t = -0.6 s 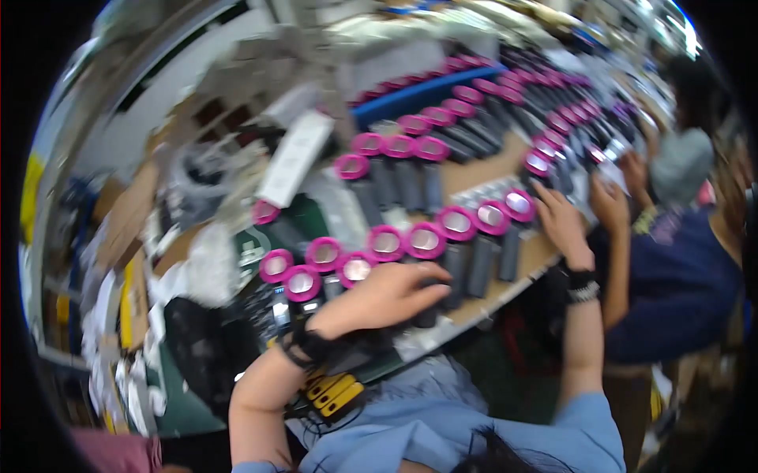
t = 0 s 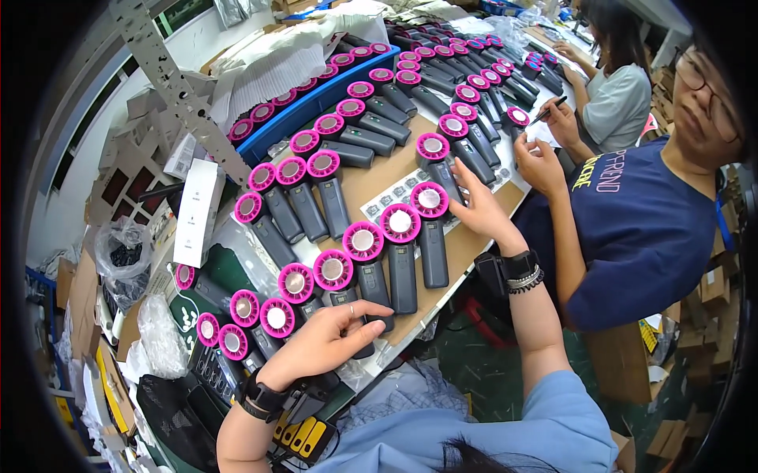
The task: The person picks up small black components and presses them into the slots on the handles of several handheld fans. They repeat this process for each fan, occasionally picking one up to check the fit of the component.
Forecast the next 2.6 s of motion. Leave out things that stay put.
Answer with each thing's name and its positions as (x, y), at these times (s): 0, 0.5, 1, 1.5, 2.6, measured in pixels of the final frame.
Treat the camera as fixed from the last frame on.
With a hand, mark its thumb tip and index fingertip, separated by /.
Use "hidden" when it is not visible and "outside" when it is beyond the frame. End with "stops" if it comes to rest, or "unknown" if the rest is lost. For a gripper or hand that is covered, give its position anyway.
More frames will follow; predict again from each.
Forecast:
small black component: hidden (380, 266) (377, 277) (380, 231) hidden
small black component: hidden (376, 274) (365, 275) (355, 275) hidden
left hand: (377, 327)/(385, 315) (354, 229)/(402, 224) (343, 240)/(397, 232) (345, 238)/(379, 235) (358, 186)/(359, 189)
right hand: (449, 199)/(456, 157) (457, 192)/(456, 161) (396, 280)/(383, 268) (388, 232)/(372, 216) (382, 126)/(380, 125)

